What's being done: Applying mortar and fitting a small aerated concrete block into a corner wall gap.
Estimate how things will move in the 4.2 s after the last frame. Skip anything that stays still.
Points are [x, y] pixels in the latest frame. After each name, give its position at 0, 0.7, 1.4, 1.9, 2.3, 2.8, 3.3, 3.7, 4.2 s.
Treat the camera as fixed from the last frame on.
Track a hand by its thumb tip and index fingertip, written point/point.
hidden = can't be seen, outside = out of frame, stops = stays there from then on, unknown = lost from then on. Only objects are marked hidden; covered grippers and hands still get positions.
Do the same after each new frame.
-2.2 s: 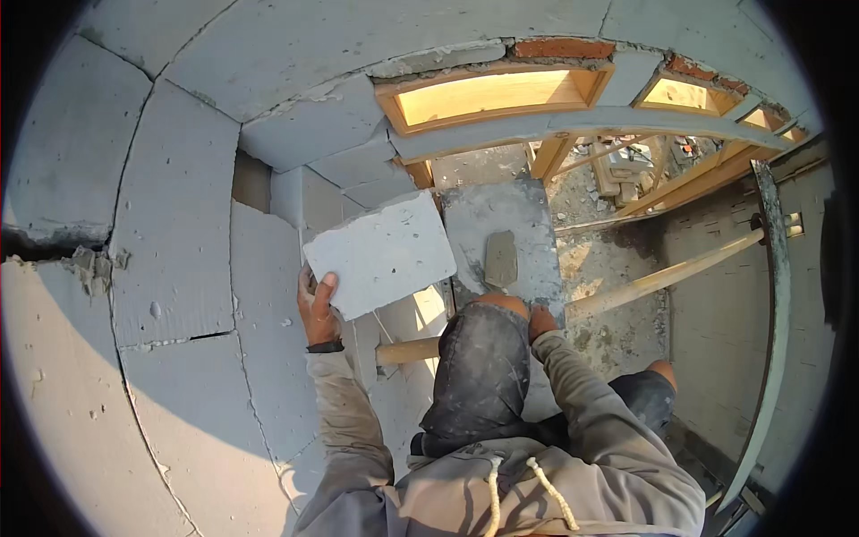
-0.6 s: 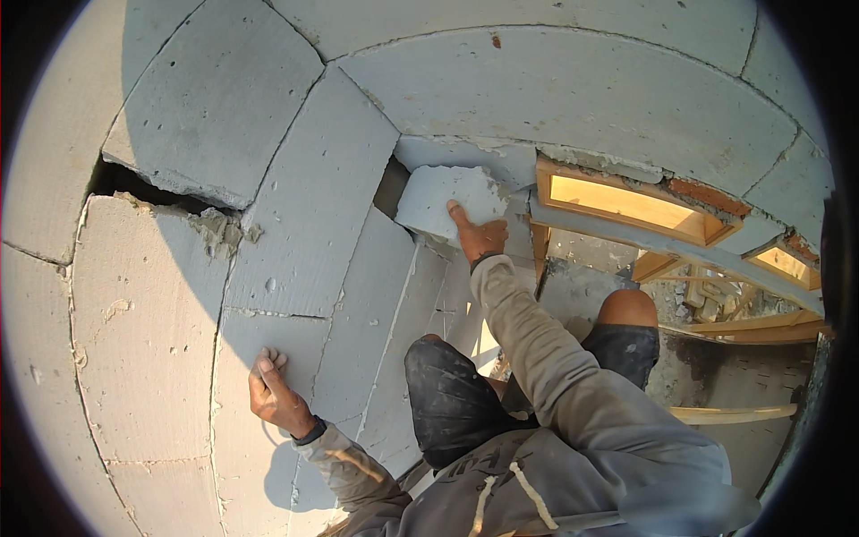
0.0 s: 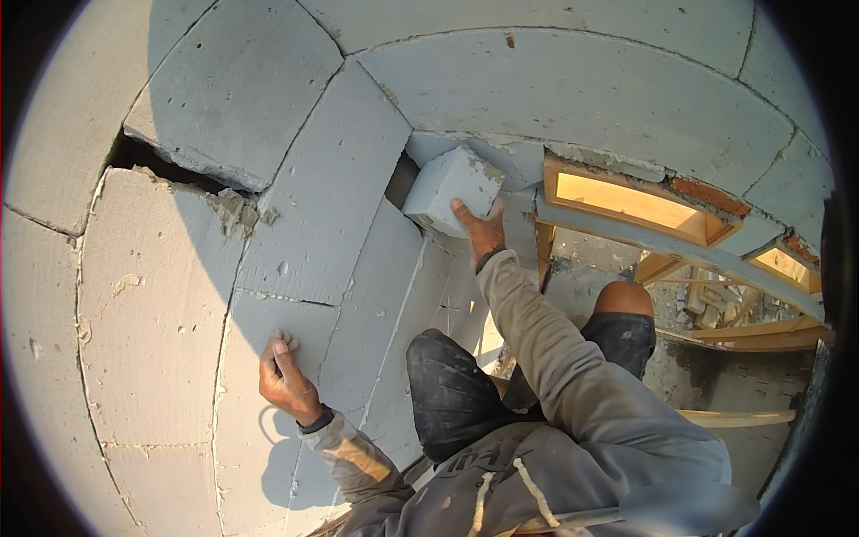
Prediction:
small grey aerated concrete block: [452, 192] [438, 180] [460, 195] [461, 196] [444, 189] [430, 183] [430, 180] [437, 175] [428, 187]
left hand: [275, 344]/[278, 334] [351, 247]/[330, 232] [419, 197]/[408, 183] [462, 215]/[442, 207] [427, 206]/[410, 210] [387, 192]/[379, 179] [394, 193]/[381, 180] [449, 201]/[414, 180] [440, 204]/[410, 180]
right hand: [453, 199]/[485, 192] [423, 194]/[475, 183] [460, 214]/[487, 198] [478, 214]/[481, 202] [449, 209]/[471, 193] [433, 201]/[462, 185] [437, 195]/[463, 178] [438, 203]/[456, 181] [452, 208]/[446, 215]

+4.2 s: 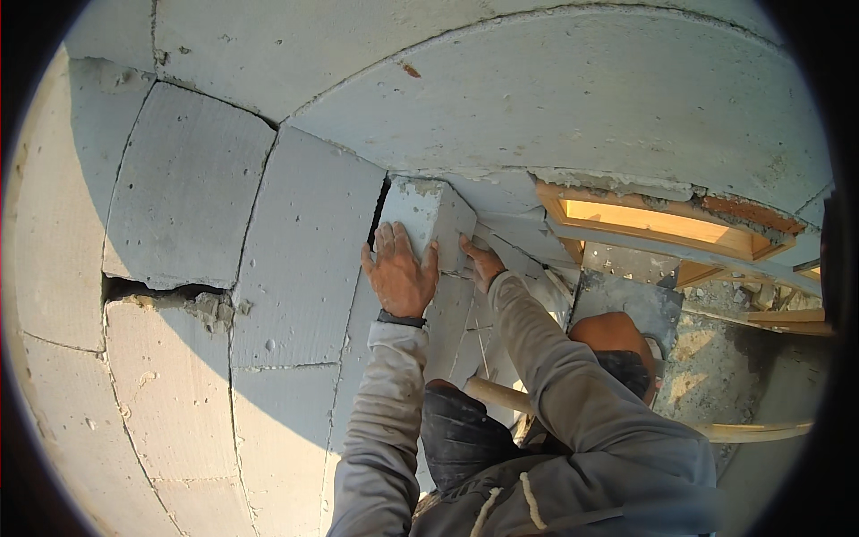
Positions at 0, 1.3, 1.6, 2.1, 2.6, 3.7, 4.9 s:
small grey aerated concrete block: [427, 220] [433, 204] [435, 205] [429, 201] [422, 204] [423, 207] [432, 214]
left hand: [432, 246]/[396, 225] [439, 240]/[416, 213] [432, 243]/[412, 217] [429, 225]/[413, 210] [422, 230]/[406, 216] [420, 229]/[400, 211] [427, 235]/[400, 215]
right hand: [459, 236]/[461, 239] [470, 233]/[448, 237] [472, 237]/[454, 239] [474, 228]/[469, 225] [467, 232]/[459, 229] [442, 217]/[474, 220] [486, 220]/[478, 228]

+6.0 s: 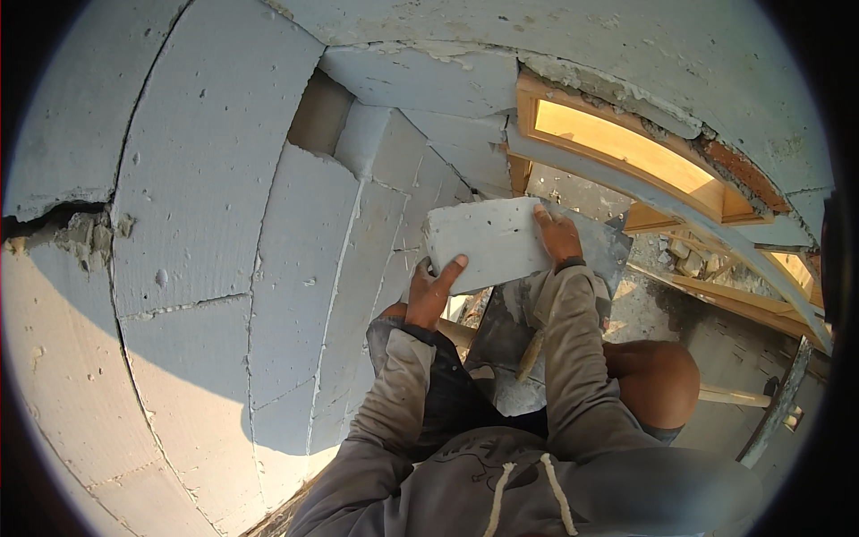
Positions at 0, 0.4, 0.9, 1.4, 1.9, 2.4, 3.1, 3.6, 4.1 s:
small grey aerated concrete block: [489, 243] [477, 254] [481, 247] [500, 254] [506, 251] [428, 259] [420, 267] [409, 294] [408, 294]
steel trowel with wooden handle: [540, 332] [540, 332] [550, 314] [543, 314] [565, 287] [438, 175] [414, 154] [383, 146] [426, 132]
left hand: [466, 262]/[438, 255] [443, 274]/[433, 273] [464, 263]/[417, 230] [476, 277]/[447, 218] [492, 275]/[477, 220] [423, 289]/[400, 245] [418, 293]/[384, 256] [403, 314]/[369, 282] [402, 309]/[365, 280]
right hand: [536, 205]/[540, 216] [585, 222]/[569, 229] [522, 330]/[547, 329] [517, 358]/[535, 356] [549, 340]/[555, 342] [498, 206]/[504, 183] [439, 226]/[453, 204] [411, 229]/[420, 207] [409, 212]/[420, 196]

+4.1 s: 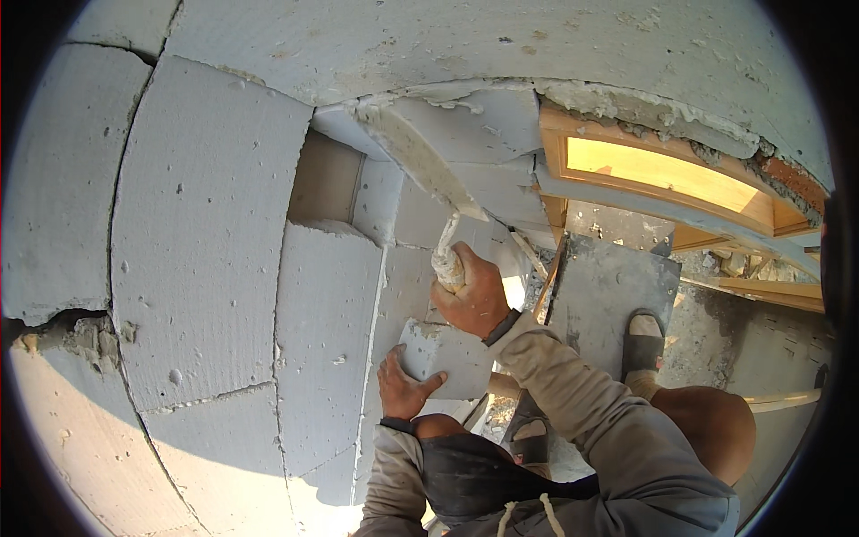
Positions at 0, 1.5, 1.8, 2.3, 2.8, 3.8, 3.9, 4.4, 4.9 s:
small grey aerated concrete block: [446, 358] [450, 356] [455, 350] [458, 351] [462, 352] [462, 354] [458, 360] [462, 350] [465, 348]
steel trowel with wooden handle: [443, 191] [375, 231] [380, 230] [396, 188] [388, 232] [382, 233] [388, 236] [369, 239] [386, 202]
right hand: [436, 282]/[447, 262] [446, 293]/[446, 275] [443, 294]/[444, 276] [439, 294]/[441, 271] [442, 289]/[446, 275] [441, 290]/[446, 275] [448, 296]/[450, 280] [441, 284]/[442, 266] [477, 206]/[471, 200]

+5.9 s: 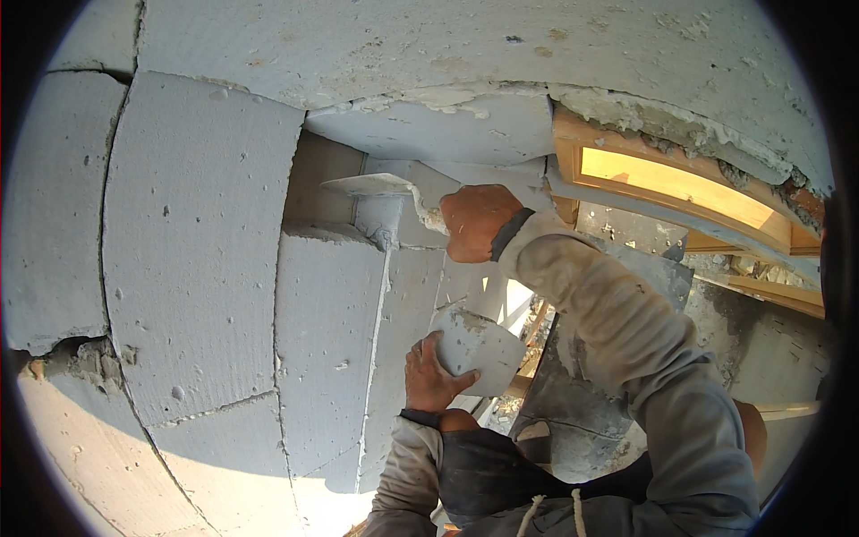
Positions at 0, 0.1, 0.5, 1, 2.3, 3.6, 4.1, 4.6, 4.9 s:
small grey aerated concrete block: [478, 350] [481, 348] [482, 346] [483, 344] [590, 337] [582, 339] [590, 349] [591, 344] [596, 339]
steel trowel with wooden handle: [392, 187] [398, 183] [438, 210] [429, 216] [670, 370] [655, 339] [632, 359] hidden [654, 356]
right hand: [461, 244]/[460, 231] [458, 234]/[460, 226] [527, 239]/[523, 235] [521, 243]/[521, 234] [623, 410]/[629, 403] [626, 425]/[626, 411] [618, 436]/[640, 418] [691, 503]/[721, 469] [638, 439]/[659, 417]

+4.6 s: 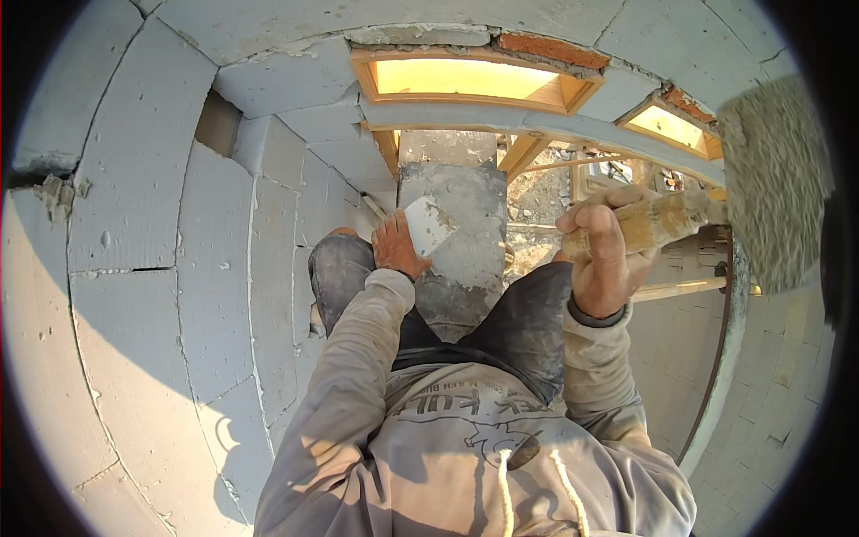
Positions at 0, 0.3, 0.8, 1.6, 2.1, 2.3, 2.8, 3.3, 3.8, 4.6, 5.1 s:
steel trowel with wooden handle: [745, 199] [470, 199] [465, 248] [480, 224] [779, 241] [468, 196] [460, 222] [459, 228] [467, 182] [459, 196] [458, 229]
right hand: [541, 230]/[552, 207] [492, 271]/[504, 254] [486, 301]/[497, 283] [501, 286]/[514, 287] [545, 196]/[568, 167] [496, 256]/[508, 234] [488, 265]/[500, 247] [488, 272]/[500, 233] [511, 269]/[522, 254] [496, 258]/[506, 244] [483, 280]/[490, 268]

